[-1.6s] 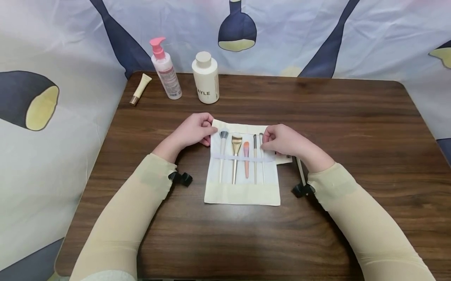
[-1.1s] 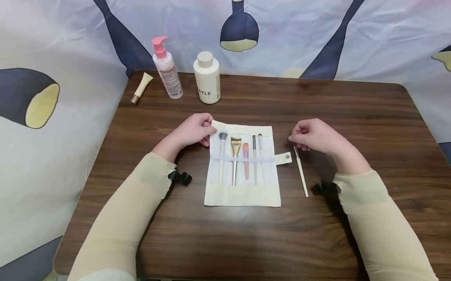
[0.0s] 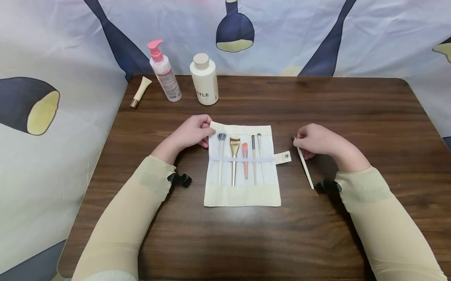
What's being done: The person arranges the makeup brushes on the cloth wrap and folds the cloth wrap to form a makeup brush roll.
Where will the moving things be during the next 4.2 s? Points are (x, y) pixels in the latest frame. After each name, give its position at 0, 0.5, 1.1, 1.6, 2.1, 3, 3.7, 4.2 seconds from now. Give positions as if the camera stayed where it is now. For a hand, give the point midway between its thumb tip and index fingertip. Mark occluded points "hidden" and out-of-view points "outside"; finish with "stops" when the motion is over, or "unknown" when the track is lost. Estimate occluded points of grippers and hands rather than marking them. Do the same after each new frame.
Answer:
slim cream-handled makeup brush: (304, 163) (297, 152) (280, 136) (272, 134) (270, 145) (270, 157) (269, 159) (256, 135)
right hand: (293, 146) (288, 132) (275, 120) (270, 119) (265, 128) (265, 143) (266, 145) (272, 155)

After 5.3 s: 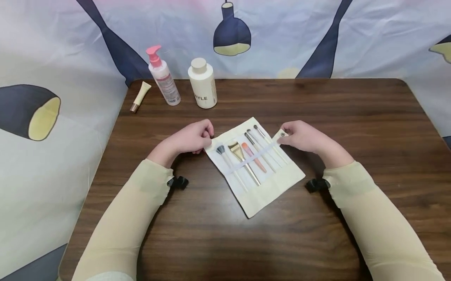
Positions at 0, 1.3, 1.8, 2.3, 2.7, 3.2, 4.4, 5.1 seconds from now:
cream cloth brush wrap: (254, 165) (259, 163) (257, 161) (256, 155) (257, 151) (258, 153) (257, 151) (259, 158)
left hand: (204, 139) (207, 183) (209, 184) (209, 162) (211, 151) (233, 159) (225, 164) (215, 154)
right hand: (274, 140) (274, 155) (289, 187) (290, 172) (289, 156) (286, 155) (278, 159) (286, 156)

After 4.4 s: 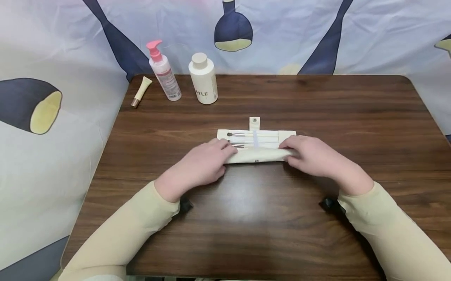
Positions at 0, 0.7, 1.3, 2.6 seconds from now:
left hand: (225, 160) (215, 150) (239, 171) (236, 173)
right hand: (278, 156) (286, 153) (283, 147) (252, 144)

